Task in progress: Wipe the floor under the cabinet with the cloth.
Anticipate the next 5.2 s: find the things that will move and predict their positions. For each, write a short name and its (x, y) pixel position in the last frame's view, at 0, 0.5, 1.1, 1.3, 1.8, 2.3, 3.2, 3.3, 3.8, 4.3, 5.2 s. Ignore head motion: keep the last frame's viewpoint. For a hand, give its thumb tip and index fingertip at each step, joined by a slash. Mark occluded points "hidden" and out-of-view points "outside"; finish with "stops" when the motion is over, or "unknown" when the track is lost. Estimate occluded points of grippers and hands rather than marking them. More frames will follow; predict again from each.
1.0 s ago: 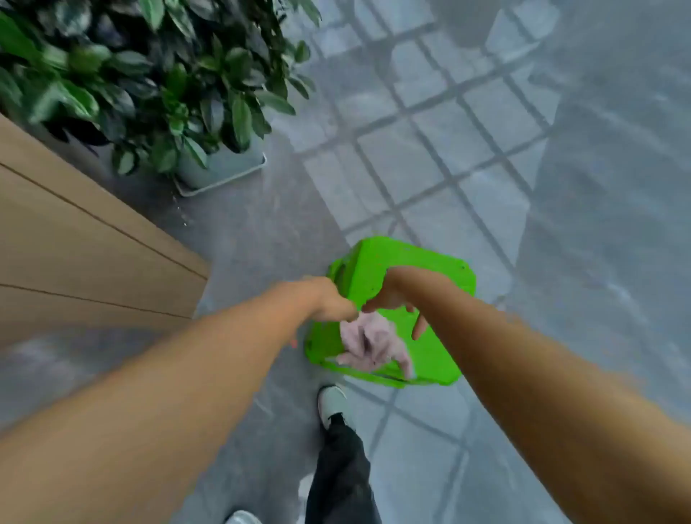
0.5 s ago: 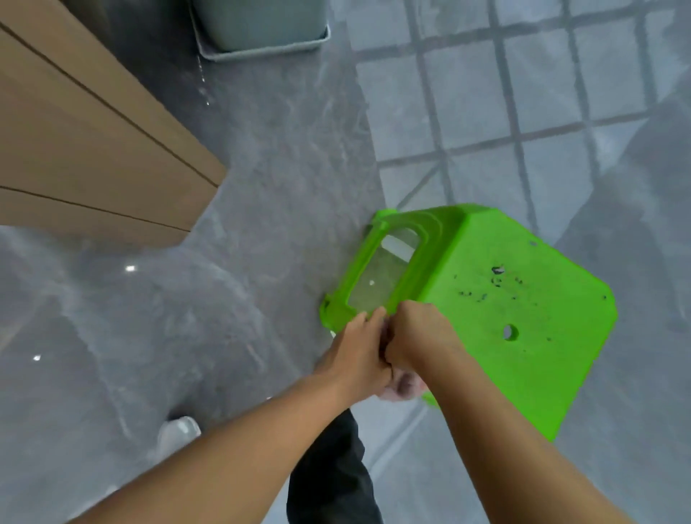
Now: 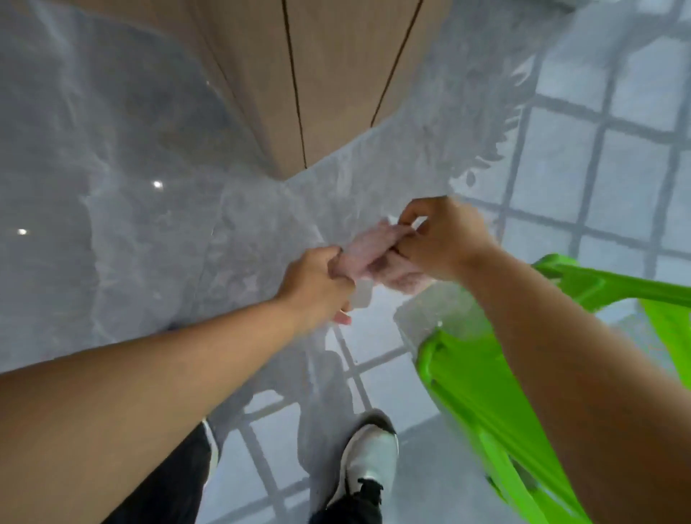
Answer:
pink and green cloth: (380, 257) (312, 192) (356, 164) (373, 155) (441, 132) (402, 131) (297, 199) (288, 204) (229, 187) (178, 119) (196, 146)
left hand: (339, 289)/(357, 279) (294, 238)/(266, 200) (284, 228)/(261, 195) (286, 227)/(264, 195) (283, 227)/(261, 194) (283, 226)/(260, 193) (255, 227)/(223, 198) (214, 231)/(170, 210) (209, 232)/(167, 213) (208, 236)/(168, 217) (211, 234)/(171, 217)
right hand: (400, 240)/(393, 233) (297, 213)/(291, 191) (355, 187)/(338, 167) (350, 173)/(358, 144) (414, 140)/(441, 123) (383, 142)/(389, 118) (286, 238)/(267, 213) (272, 247)/(257, 213) (205, 223)/(202, 182) (156, 158)/(144, 118) (178, 194)/(169, 147)

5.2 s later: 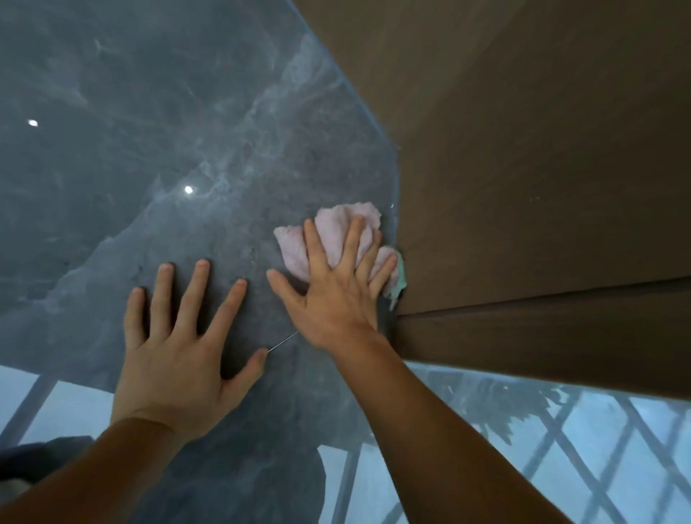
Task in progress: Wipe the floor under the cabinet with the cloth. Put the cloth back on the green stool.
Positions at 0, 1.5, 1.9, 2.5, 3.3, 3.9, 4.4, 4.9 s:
pink and green cloth: (340, 246) (465, 409) (476, 417) (428, 385) (357, 238) (368, 124) outside hidden
left hand: (259, 348)/(230, 284) (237, 333)/(222, 265) unknown
right hand: (271, 273)/(309, 222) (469, 457)/(441, 408) (473, 474)/(465, 428) (336, 400)/(402, 368) (308, 276)/(352, 239) (340, 154)/(363, 121) outside unknown

